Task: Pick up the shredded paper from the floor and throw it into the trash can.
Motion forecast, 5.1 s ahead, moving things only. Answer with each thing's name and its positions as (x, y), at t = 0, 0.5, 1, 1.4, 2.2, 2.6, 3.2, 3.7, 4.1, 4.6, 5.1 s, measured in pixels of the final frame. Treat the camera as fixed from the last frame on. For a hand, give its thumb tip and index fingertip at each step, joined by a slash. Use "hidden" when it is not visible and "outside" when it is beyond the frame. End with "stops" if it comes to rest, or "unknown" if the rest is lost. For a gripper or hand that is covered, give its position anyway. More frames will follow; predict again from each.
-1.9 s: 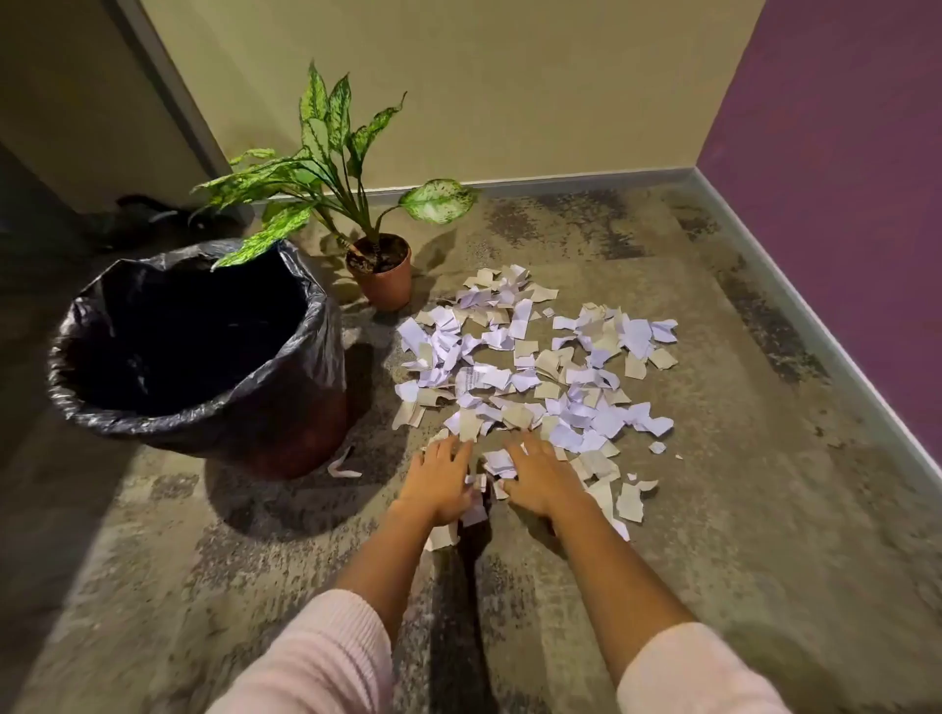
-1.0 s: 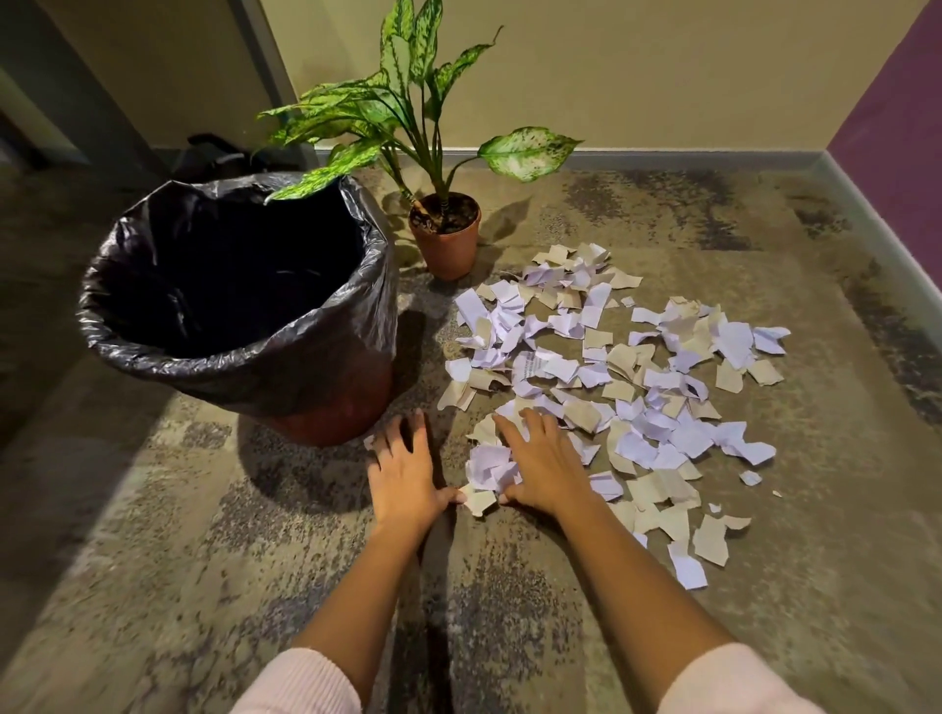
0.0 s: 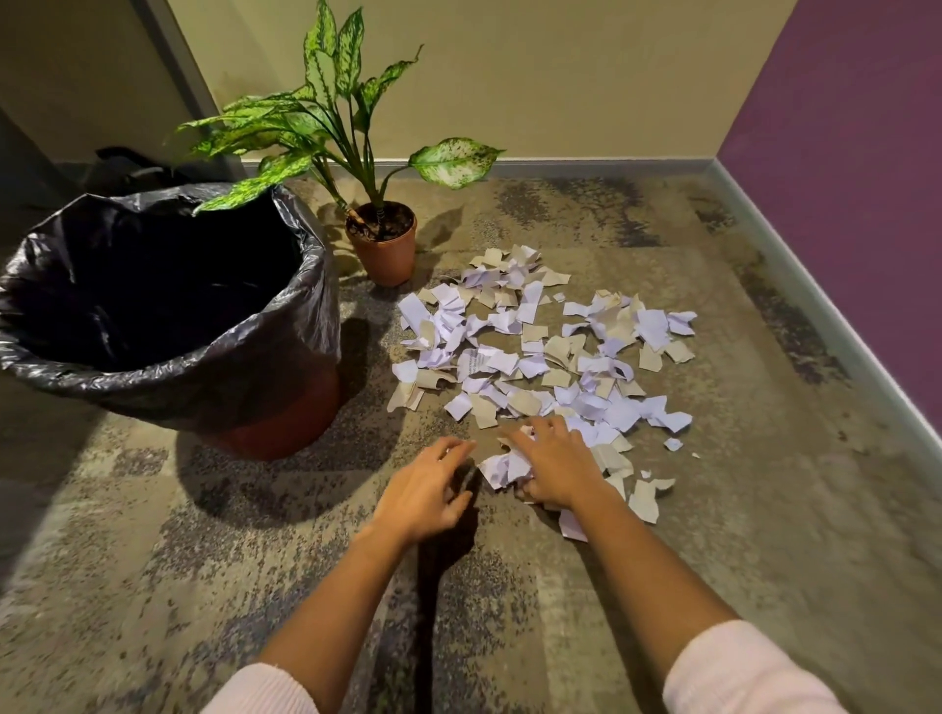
handful of torn paper scraps: (505, 468) (538, 465) (535, 463) (529, 459) (523, 454) (509, 390) (378, 192) (195, 266) (232, 348) stops
left hand: (471, 499)/(473, 435) (446, 513)/(429, 449) (515, 510)/(500, 424) (515, 509)/(502, 418) (514, 453)/(512, 453) (492, 376)/(487, 365) (339, 178)/(332, 162) (130, 271)/(136, 268) (149, 301)/(151, 275) (211, 238)/(214, 227) (417, 282)/(426, 255)
right hand: (524, 485)/(508, 421) (596, 546)/(621, 436) (560, 503)/(581, 426) (538, 513)/(549, 422) (545, 457)/(543, 450) (549, 395)/(545, 390) (390, 197)/(388, 196) (215, 240)/(211, 247) (185, 262)/(189, 253) (245, 225)/(241, 212) (442, 277)/(437, 254)

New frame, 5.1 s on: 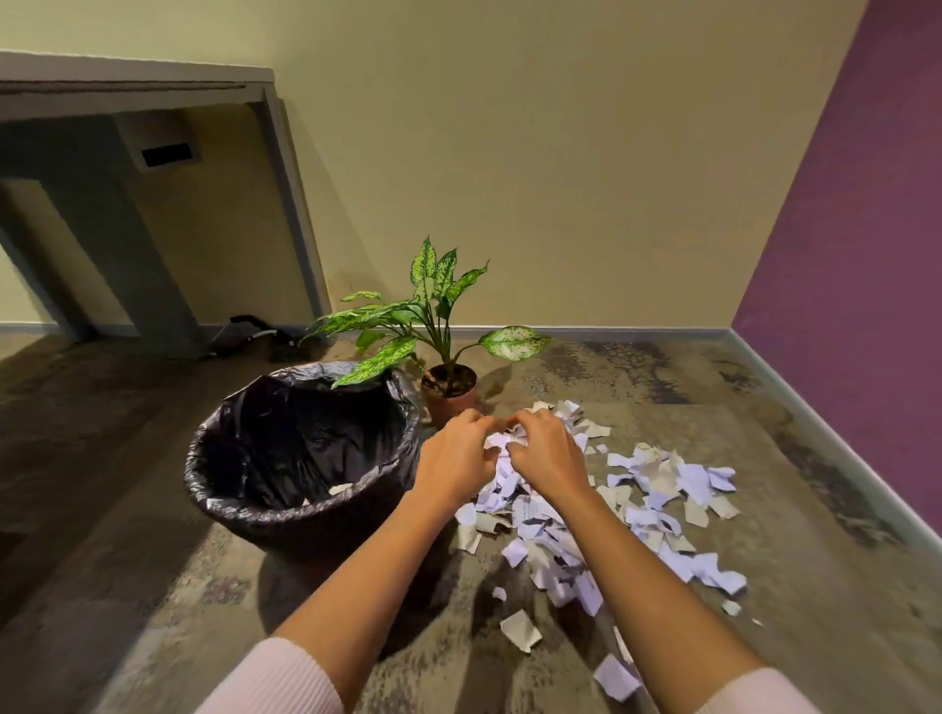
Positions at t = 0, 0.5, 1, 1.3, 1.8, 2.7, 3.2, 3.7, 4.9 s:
handful of torn paper scraps: hidden (584, 574) (584, 574) (584, 574) (597, 584) (581, 568) (581, 571) (547, 508) (337, 491)
left hand: (497, 446)/(503, 424) (550, 599)/(543, 554) (531, 657)/(521, 599) (538, 648)/(539, 609) (559, 622)/(554, 556) (552, 592)/(566, 567) (547, 579)/(562, 575) (515, 493)/(530, 481) (360, 414)/(348, 383)
right hand: (515, 441)/(510, 422) (605, 585)/(610, 546) (625, 698)/(655, 611) (611, 693)/(633, 627) (635, 639)/(625, 590) (603, 616)/(586, 571) (622, 602)/(600, 593) (585, 522)/(565, 521) (401, 411)/(375, 385)

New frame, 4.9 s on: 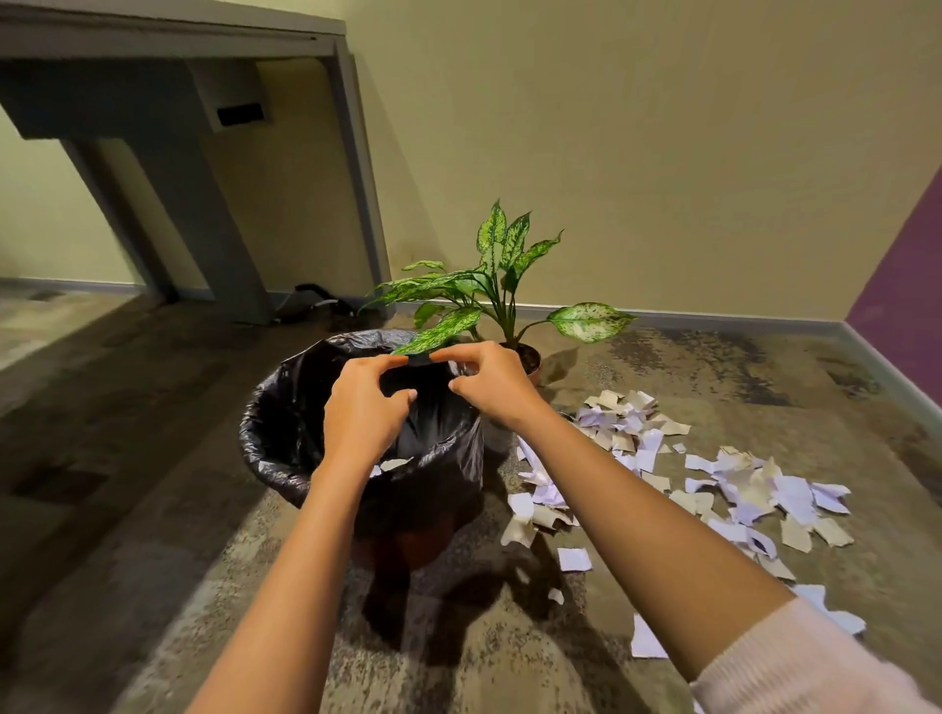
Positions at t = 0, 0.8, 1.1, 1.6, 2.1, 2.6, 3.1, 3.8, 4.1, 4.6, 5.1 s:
handful of torn paper scraps: hidden (702, 589) (702, 589) (702, 589) (726, 583) (711, 575) (691, 553) (677, 567) (667, 536) (644, 460) (449, 349)
left hand: (418, 386)/(407, 350) (613, 560)/(615, 526) (652, 626)/(643, 580) (656, 643)/(636, 561) (649, 616)/(640, 537) (643, 591)/(625, 508) (638, 584)/(633, 495) (627, 554)/(642, 548) (620, 524)/(624, 520) (614, 436)/(611, 432) (429, 352)/(426, 345)
right hand: (463, 385)/(435, 355) (694, 553)/(679, 514) (731, 645)/(714, 607) (723, 702)/(707, 669) (764, 611)/(785, 572) (745, 614)/(788, 560) (714, 589)/(737, 508) (705, 584)/(689, 562) (707, 549)/(692, 535) (658, 458)/(655, 442) (475, 351)/(471, 338)

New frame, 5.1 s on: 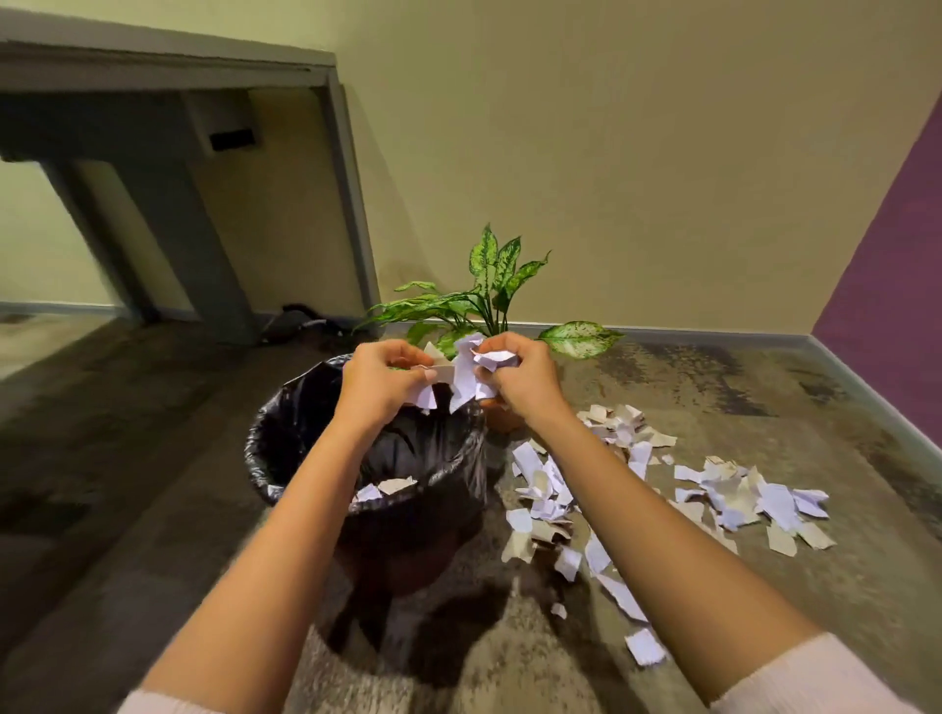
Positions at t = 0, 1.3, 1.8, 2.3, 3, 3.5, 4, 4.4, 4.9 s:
handful of torn paper scraps: (459, 371) (379, 493) hidden hidden hidden hidden hidden hidden hidden
handful of torn paper scraps: hidden (662, 609) (662, 609) (662, 609) (630, 599) (637, 603) (626, 604) (627, 599) (639, 593)
left hand: (435, 373)/(433, 366) (540, 389)/(533, 374) (638, 529)/(631, 506) (577, 634)/(555, 578) (648, 637)/(609, 549) (620, 632)/(627, 555) (614, 615)/(623, 578) (625, 626)/(622, 577) (647, 637)/(621, 539)
right hand: (479, 372)/(476, 359) (550, 392)/(547, 378) (685, 517)/(680, 502) (777, 628)/(777, 603) (666, 608)/(685, 554) (672, 664)/(651, 553) (661, 644)/(639, 588) (666, 608)/(656, 597) (673, 627)/(657, 543)

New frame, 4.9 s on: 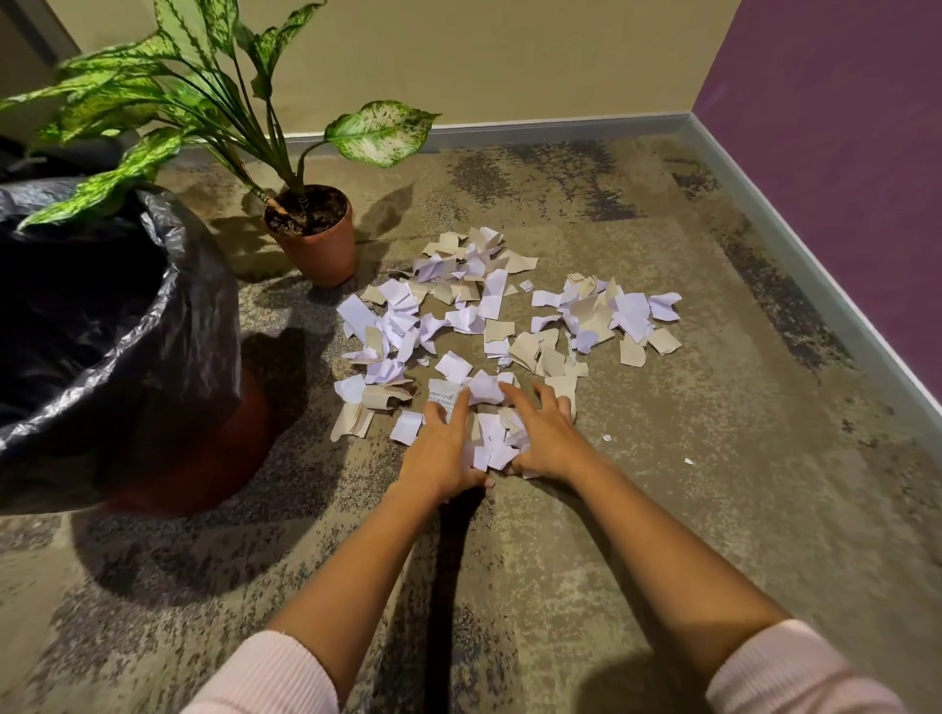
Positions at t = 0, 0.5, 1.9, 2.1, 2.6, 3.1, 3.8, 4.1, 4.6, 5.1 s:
handful of torn paper scraps: (493, 434) (487, 435) (186, 207) (14, 199) (7, 397) hidden hidden hidden hidden hidden
left hand: (490, 483)/(464, 389) (471, 447)/(478, 422) (136, 210)/(158, 189) outside outside (79, 270)/(69, 218) (421, 396)/(428, 357) (452, 476)/(453, 439) (562, 492)/(558, 461) (588, 481)/(587, 473)
right hand: (518, 466)/(503, 385) (505, 441)/(494, 429) (185, 240)/(190, 227) (35, 218)/(37, 208) outside (76, 250)/(89, 213) (477, 389)/(477, 354) (550, 451)/(534, 427) (636, 464)/(629, 441) (700, 468)/(689, 460)

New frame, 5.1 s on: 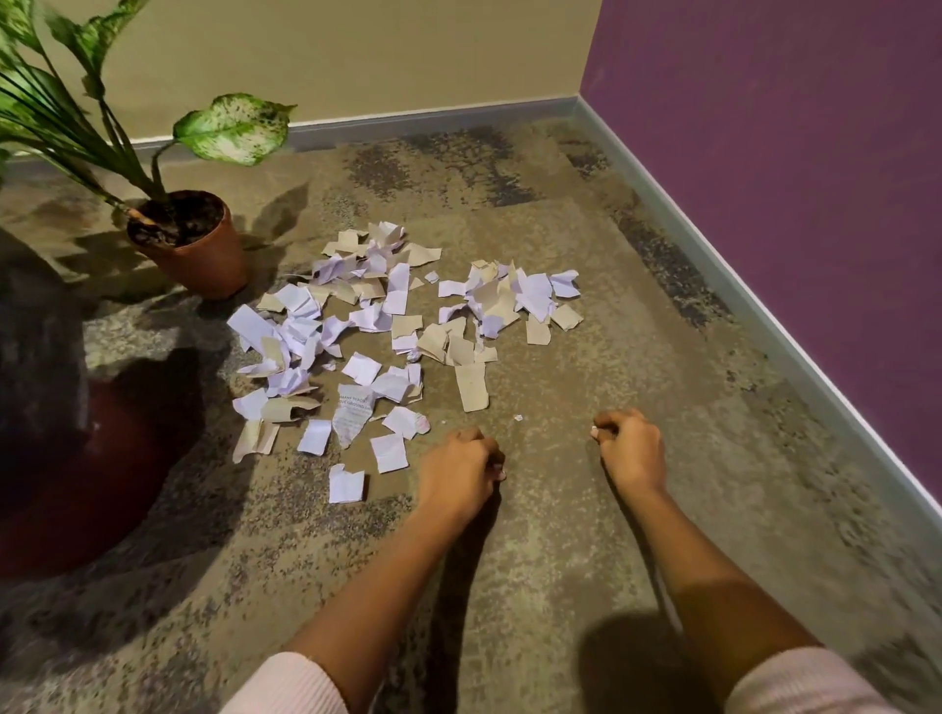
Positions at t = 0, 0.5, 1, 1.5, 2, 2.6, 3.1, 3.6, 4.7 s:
pile of torn paper scraps: (383, 317) (383, 317) (383, 317) (383, 317) (383, 317) (383, 317) (383, 317) (364, 318) (339, 333)
left hand: (500, 463)/(500, 455) (461, 434)/(454, 429) (446, 423)/(439, 420) (427, 414)/(438, 415) (353, 429)/(354, 431) (331, 472)/(336, 473) (352, 491)/(323, 446) (325, 470)/(248, 379) (293, 425)/(281, 343)
right hand: (605, 433)/(596, 427) (551, 421)/(549, 422) (528, 420)/(515, 407) (531, 420)/(522, 425) (514, 446)/(507, 452) (401, 443)/(387, 446) (371, 477)/(395, 409) (360, 441)/(369, 361) (310, 414)/(294, 353)

